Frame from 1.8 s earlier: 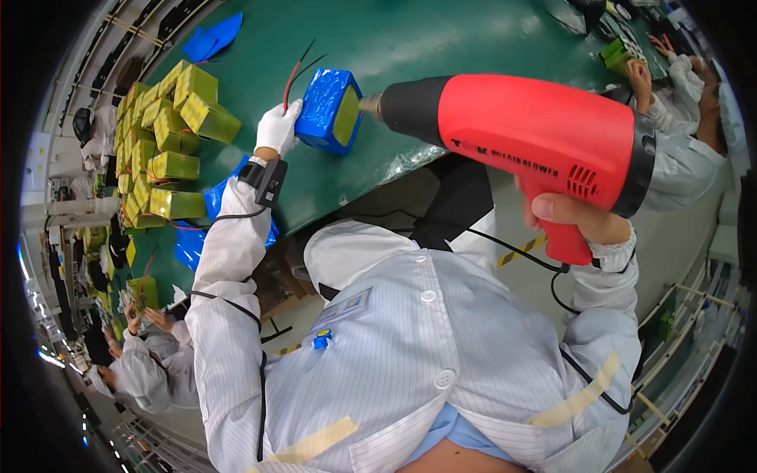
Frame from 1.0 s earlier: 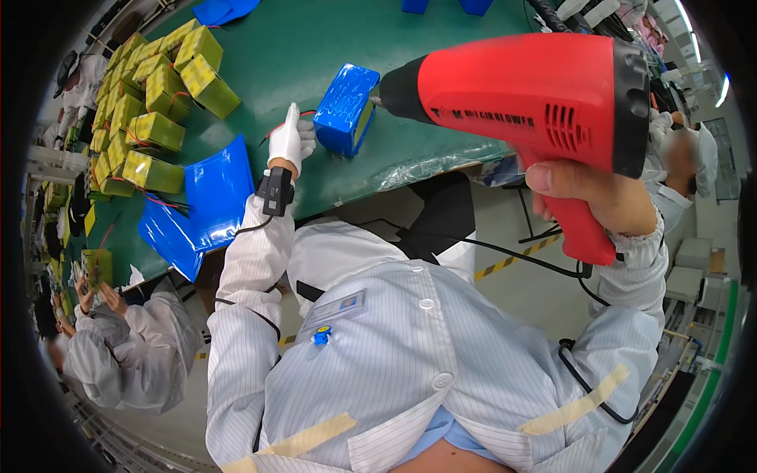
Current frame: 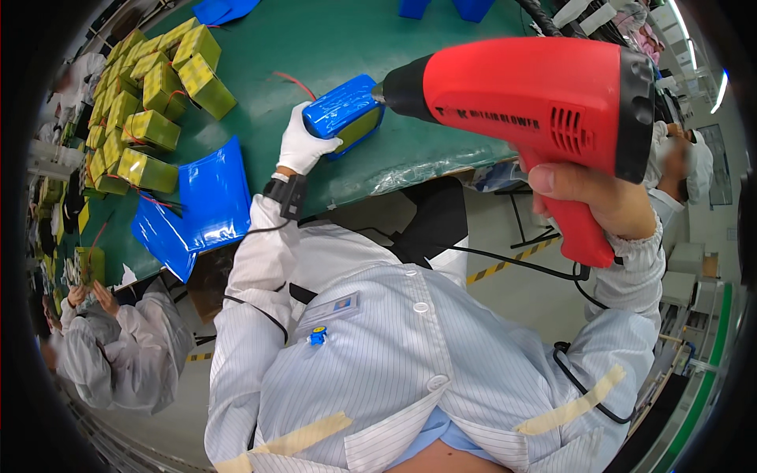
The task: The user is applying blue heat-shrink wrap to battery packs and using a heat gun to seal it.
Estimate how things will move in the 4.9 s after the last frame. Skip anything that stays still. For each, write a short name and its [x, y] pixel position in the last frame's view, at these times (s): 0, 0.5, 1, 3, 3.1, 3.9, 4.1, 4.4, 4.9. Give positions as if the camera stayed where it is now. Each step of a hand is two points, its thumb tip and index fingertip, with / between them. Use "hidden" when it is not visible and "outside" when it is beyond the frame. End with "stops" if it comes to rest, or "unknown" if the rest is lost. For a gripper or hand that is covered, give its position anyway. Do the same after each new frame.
red heat gun: [530, 97] [527, 90] [507, 77] [488, 216] [484, 217] [444, 234] [449, 237] [454, 230] [493, 220]
left hand: [340, 138]/[313, 106] [340, 150]/[314, 122] [339, 151]/[313, 120] [335, 153]/[311, 122] [335, 154]/[310, 122] [337, 153]/[310, 125] [341, 154]/[312, 127] [340, 157]/[307, 131] [352, 143]/[326, 105]
right hand: [536, 180]/[524, 140] [538, 175]/[528, 135] [524, 163]/[515, 131] [469, 255]/[466, 210] [463, 254]/[457, 211] [440, 282]/[434, 253] [437, 275]/[434, 244] [447, 279]/[446, 247] [482, 274]/[483, 242]

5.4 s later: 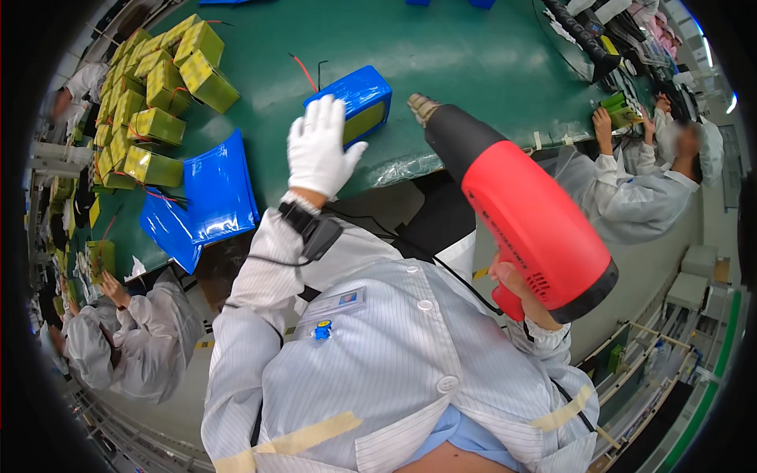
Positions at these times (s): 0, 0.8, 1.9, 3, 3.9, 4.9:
red heat gun: [524, 216] [468, 224] [499, 199] [503, 188] [453, 49] [435, 25]
left hand: [360, 143]/[339, 101] [341, 147]/[314, 120] stops
right hand: [512, 260]/[513, 235] [466, 280]/[463, 266] [485, 261]/[490, 250] [484, 250]/[485, 220] [452, 87]/[463, 90] [427, 44]/[449, 63]

